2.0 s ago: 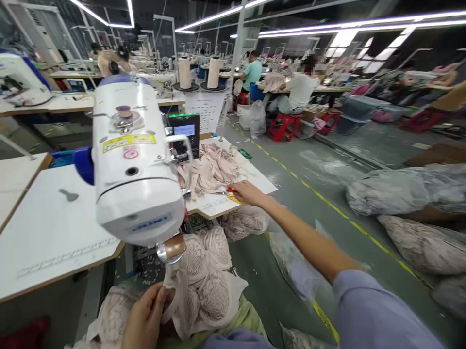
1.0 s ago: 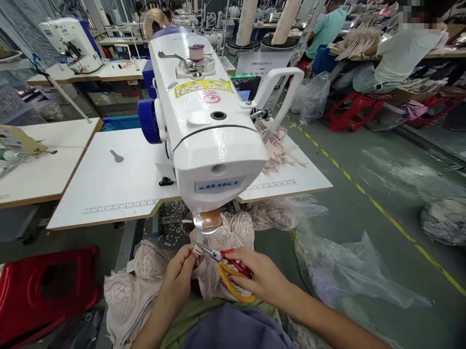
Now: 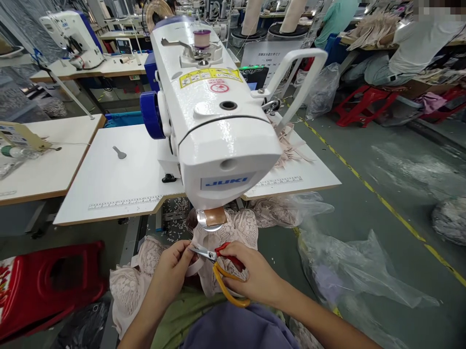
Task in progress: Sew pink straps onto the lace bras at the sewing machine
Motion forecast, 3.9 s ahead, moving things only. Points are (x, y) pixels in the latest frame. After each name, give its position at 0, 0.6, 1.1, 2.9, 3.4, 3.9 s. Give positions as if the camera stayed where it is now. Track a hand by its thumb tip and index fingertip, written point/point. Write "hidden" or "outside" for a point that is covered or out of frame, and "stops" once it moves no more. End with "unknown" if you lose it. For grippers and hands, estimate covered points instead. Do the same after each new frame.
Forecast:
red and yellow handled scissors: (222, 267) (233, 264) (268, 175) (274, 173) stops
pink lace bra: (226, 244) (226, 245) (235, 249) (240, 229) (224, 231) (235, 230)
left hand: (195, 244)/(198, 255) (192, 241)/(196, 249) (198, 237)/(202, 239) (207, 227)/(207, 213) (201, 228)/(202, 223) (211, 225)/(211, 219)
right hand: (226, 279)/(218, 255) (237, 269)/(229, 253) (267, 189)/(266, 184) (222, 187)/(219, 189) (212, 199)/(207, 186) unknown

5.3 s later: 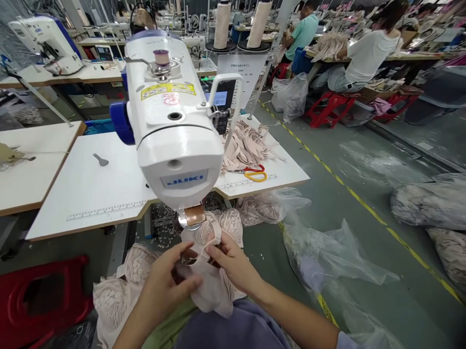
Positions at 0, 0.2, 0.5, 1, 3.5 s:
pink lace bra: (215, 257) (205, 253) (205, 252) (203, 252) hidden
left hand: (195, 269)/(195, 248) (192, 267)/(193, 270) (187, 277)/(189, 276) (187, 278)/(188, 275) unknown
right hand: (207, 247)/(206, 248) (211, 288)/(205, 288) (209, 300)/(207, 292) (208, 303)/(204, 302) (233, 142)/(234, 149)

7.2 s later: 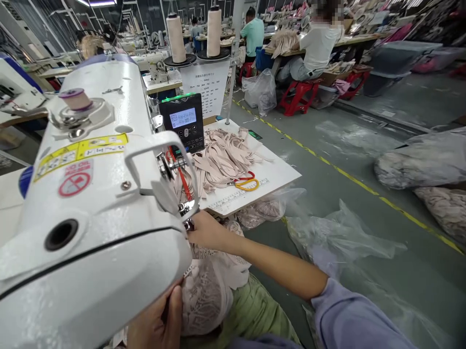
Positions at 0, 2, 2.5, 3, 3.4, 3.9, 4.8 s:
pink lace bra: (210, 281) (221, 275) (213, 274) (208, 285) (209, 282) (204, 284) (196, 318)
pink strap: hidden hidden hidden (204, 255) (211, 252) (164, 297) outside
left hand: (179, 292)/(183, 279) (201, 282)/(189, 259) (180, 289)/(162, 270) unknown

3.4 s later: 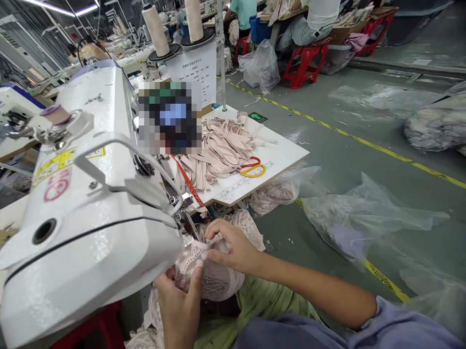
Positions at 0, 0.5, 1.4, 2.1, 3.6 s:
pink lace bra: (216, 267) (212, 269) (209, 299) (219, 288) hidden
pink strap: (214, 239) (176, 283) outside (204, 322) hidden
left hand: (193, 265)/(172, 260) (172, 268)/(173, 261) outside (209, 324)/(213, 343) unknown
right hand: (207, 255)/(209, 241) (218, 257)/(218, 255) (237, 279)/(237, 276) (205, 326)/(207, 321) unknown

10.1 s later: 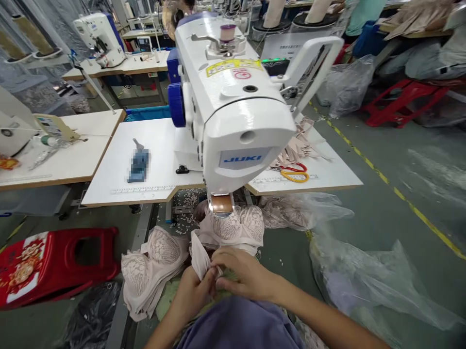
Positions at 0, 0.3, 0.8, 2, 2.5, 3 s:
pink lace bra: (226, 238) (230, 235) (229, 237) (234, 234) (237, 231) (241, 226)
pink strap: (209, 242) (219, 248) (226, 248) (235, 255) (243, 248) (246, 249)
left hand: (217, 268)/(215, 288) (210, 266)/(211, 268) (214, 259)/(214, 262) (231, 259)/(231, 261) (229, 250)/(229, 244) (238, 251)/(238, 238)
right hand: (221, 280)/(215, 266) (234, 259)/(234, 257) (238, 251)/(231, 254) (236, 261)/(234, 265) (246, 251)/(239, 246) (244, 255)/(239, 245)

